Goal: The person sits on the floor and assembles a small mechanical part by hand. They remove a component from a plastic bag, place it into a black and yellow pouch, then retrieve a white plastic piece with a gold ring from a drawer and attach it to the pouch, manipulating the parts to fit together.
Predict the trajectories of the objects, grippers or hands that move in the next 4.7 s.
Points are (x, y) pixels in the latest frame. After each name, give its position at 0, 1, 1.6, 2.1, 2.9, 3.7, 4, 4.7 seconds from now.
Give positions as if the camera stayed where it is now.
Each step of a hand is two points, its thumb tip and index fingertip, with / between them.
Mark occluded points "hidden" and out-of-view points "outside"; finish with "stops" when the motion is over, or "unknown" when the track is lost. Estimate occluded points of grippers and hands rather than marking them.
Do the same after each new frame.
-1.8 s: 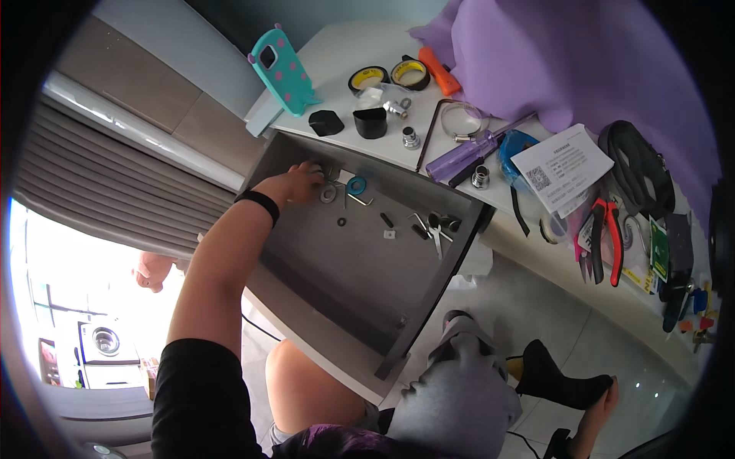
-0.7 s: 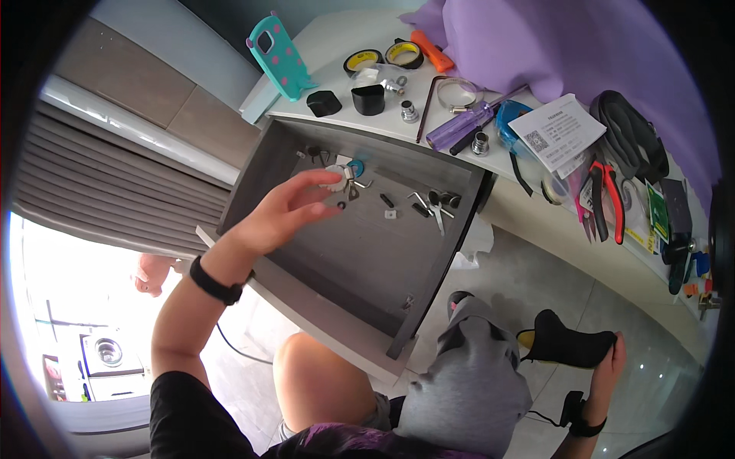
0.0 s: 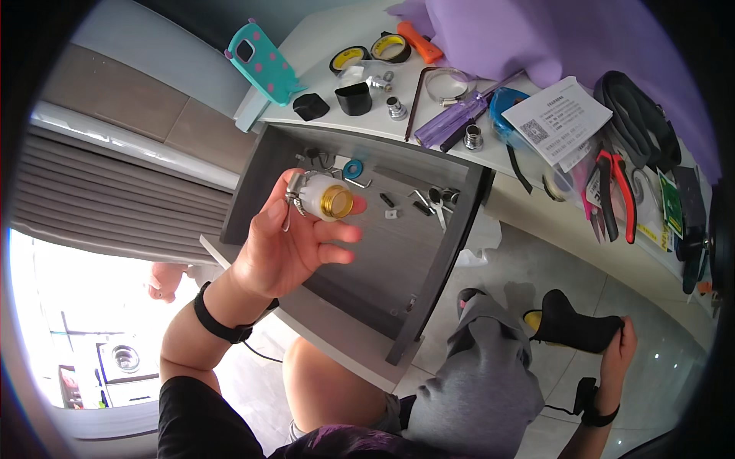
white plastic faucet adapter with gold tip and metal clamp: (318, 195) (332, 310) hidden hidden outside outside outside outside
black and yellow cloth pouch: (570, 325) (585, 322) hidden hidden outside outside outside outside
left hand: (273, 199)/(314, 177) (246, 351)/(350, 266) unknown
right hand: (616, 329)/(614, 326) (631, 315)/(629, 322) unknown

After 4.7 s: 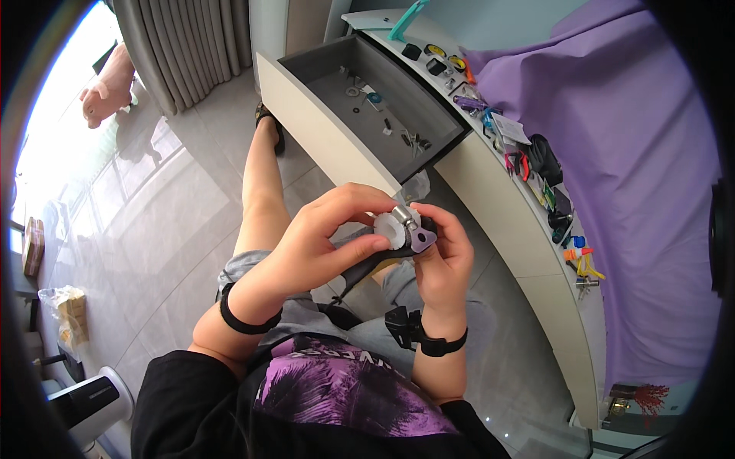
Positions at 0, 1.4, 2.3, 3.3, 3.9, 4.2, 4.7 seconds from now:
white plastic faucet adapter with gold tip and metal clamp: (397, 229) (398, 301) (394, 299) (376, 307) (368, 302) (365, 304) (360, 301)
black and yellow cloth pouch: (370, 263) (403, 244) (403, 238) (433, 264) (382, 270) (385, 285) (386, 281)
left hand: (389, 244)/(394, 195) (385, 322)/(408, 273) (387, 321)/(409, 270) (371, 321)/(404, 277) (365, 319)/(377, 279) (364, 317)/(379, 271) (351, 313)/(378, 259)
right hand: (415, 236)/(415, 207) (404, 232)/(411, 222) (419, 216)/(418, 220) (480, 246)/(461, 232) (404, 269)/(391, 231) (407, 255)/(404, 237) (411, 248)/(408, 235)

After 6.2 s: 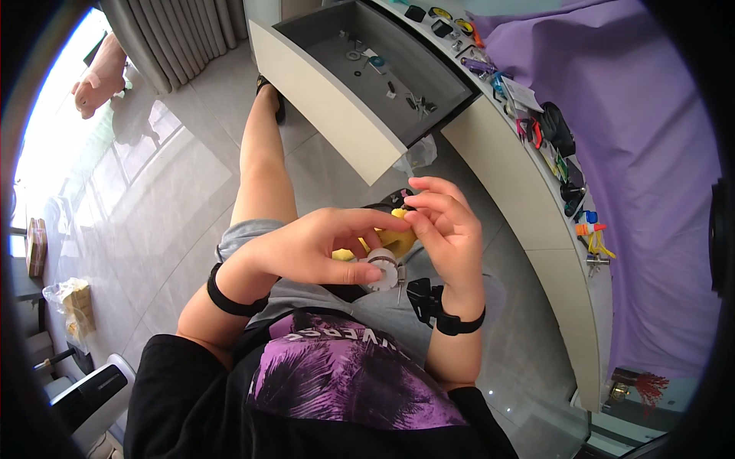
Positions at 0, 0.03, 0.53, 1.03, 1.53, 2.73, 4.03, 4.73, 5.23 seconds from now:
white plastic faucet adapter with gold tip and metal clamp: (382, 270) (384, 267) (389, 235) (381, 186) (368, 200) (366, 234) (371, 253) (395, 212) (386, 227)
black and yellow cloth pouch: (393, 236) (393, 235) (391, 212) (401, 232) (393, 237) (379, 271) (386, 281) (396, 257) (382, 286)
left hand: (378, 276)/(409, 221) (379, 272)/(409, 217) (372, 238)/(398, 192) (379, 201)/(383, 160) (377, 230)/(377, 177) (359, 258)/(388, 197) (363, 273)/(371, 229) (384, 269)/(394, 180) (384, 232)/(394, 172)
right hand: (408, 213)/(408, 198) (409, 214)/(410, 193) (396, 227)/(403, 183) (414, 213)/(432, 192) (407, 219)/(412, 199) (384, 230)/(389, 212) (389, 247)/(392, 245) (404, 228)/(405, 231) (398, 255)/(401, 256)

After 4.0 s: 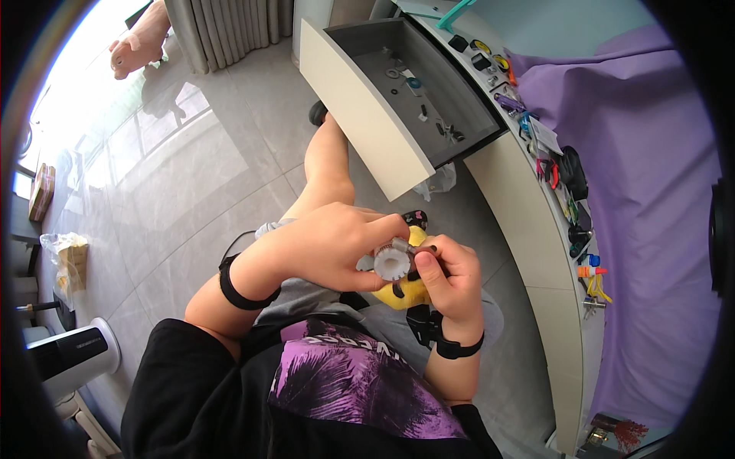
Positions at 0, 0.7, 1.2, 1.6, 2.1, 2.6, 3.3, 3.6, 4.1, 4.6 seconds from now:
white plastic faucet adapter with gold tip and metal clamp: (394, 260) (424, 226) (414, 237) (407, 248) (405, 244) (399, 251) (410, 240) (403, 260) (393, 256) (407, 236)
black and yellow cloth pouch: (404, 289) (415, 268) (400, 293) (407, 287) (399, 273) (398, 293) (401, 288) (402, 289) (405, 284) (408, 285)
left hand: (384, 278)/(398, 238) (407, 276)/(429, 196) (415, 241)/(432, 188) (408, 259)/(420, 205) (404, 244)/(416, 198) (390, 271)/(416, 228) (396, 258)/(416, 215) (391, 284)/(413, 234) (384, 295)/(394, 263) (398, 273)/(424, 207)
right hand: (413, 257)/(414, 257) (428, 242)/(427, 245) (420, 266)/(421, 268) (428, 250)/(429, 252) (420, 242)/(423, 243) (418, 249)/(421, 253) (426, 248)/(425, 253) (425, 247)/(427, 250) (411, 253)/(419, 252) (426, 245)/(427, 250)

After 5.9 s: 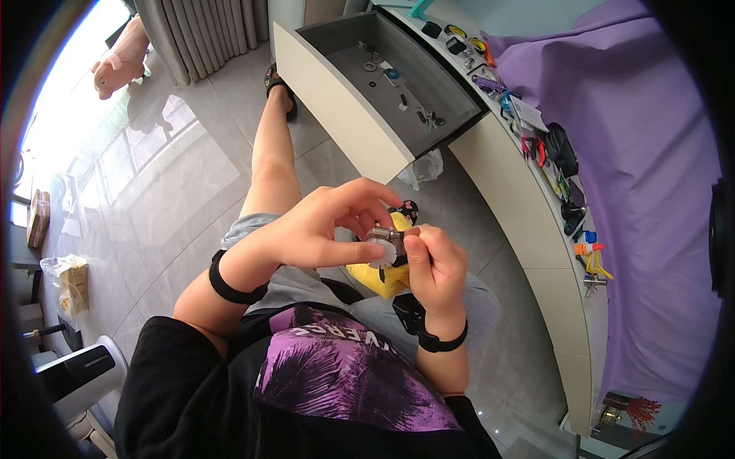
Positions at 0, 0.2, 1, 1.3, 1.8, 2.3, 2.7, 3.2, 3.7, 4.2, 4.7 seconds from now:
white plastic faucet adapter with gold tip and metal clamp: (382, 246) (373, 248) (372, 235) (368, 231) (394, 227) (385, 242) (369, 232) (380, 220) (382, 249) (391, 250) (378, 224)
black and yellow cloth pouch: (384, 273) (387, 273) (387, 276) (382, 270) (384, 277) (385, 274) (394, 257) (384, 276) (392, 278) (393, 286) (393, 265)
left hand: (377, 253)/(397, 203) (373, 247)/(393, 215) (382, 260)/(367, 225) (374, 198)/(364, 250) (382, 249)/(398, 205) (384, 243)/(387, 231) (363, 187)/(385, 245) (384, 250)/(398, 196) (393, 231)/(397, 233) (388, 282)/(399, 231) (379, 188)/(385, 232)
right hand: (403, 236)/(405, 237) (399, 237)/(403, 238) (396, 237)/(401, 238) (383, 255)/(392, 248) (412, 233)/(411, 234) (404, 238)/(408, 236) (394, 237)/(402, 230) (401, 237)/(407, 237) (394, 259)/(403, 253) (416, 238)/(420, 235) (398, 242)/(405, 235)

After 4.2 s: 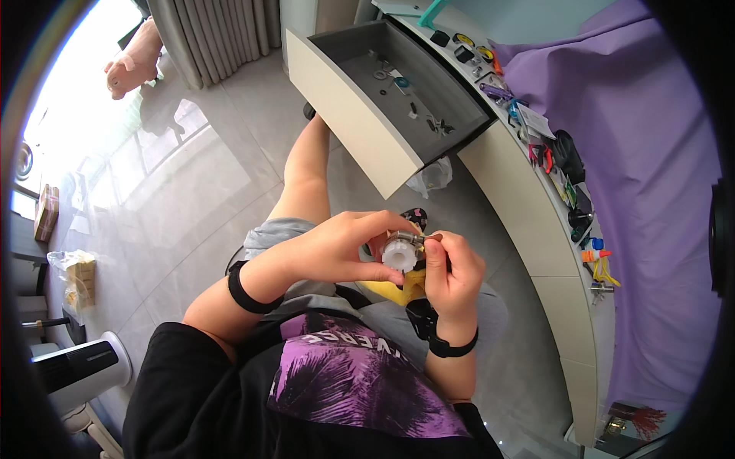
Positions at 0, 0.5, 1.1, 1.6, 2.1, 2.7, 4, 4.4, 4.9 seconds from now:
white plastic faucet adapter with gold tip and metal clamp: (400, 251) (387, 227) (402, 230) (396, 232) (389, 244) (386, 250) (416, 239) (411, 242) (397, 231)
black and yellow cloth pouch: (401, 287) (402, 266) (406, 278) (395, 282) (401, 276) (393, 275) (403, 280) (405, 281) (391, 280)
left hand: (396, 283)/(407, 233) (389, 191)/(394, 235) (393, 257)/(410, 212) (394, 249)/(399, 217) (394, 210)/(403, 236) (389, 218)/(396, 251) (406, 266)/(418, 233) (401, 269)/(415, 220) (389, 241)/(406, 209)
right hand: (424, 240)/(428, 237) (406, 244)/(413, 237) (426, 241)/(430, 243) (421, 245)/(424, 250) (401, 261)/(412, 252) (396, 257)/(408, 250) (442, 235)/(439, 238) (435, 242)/(436, 237) (421, 251)/(416, 247)

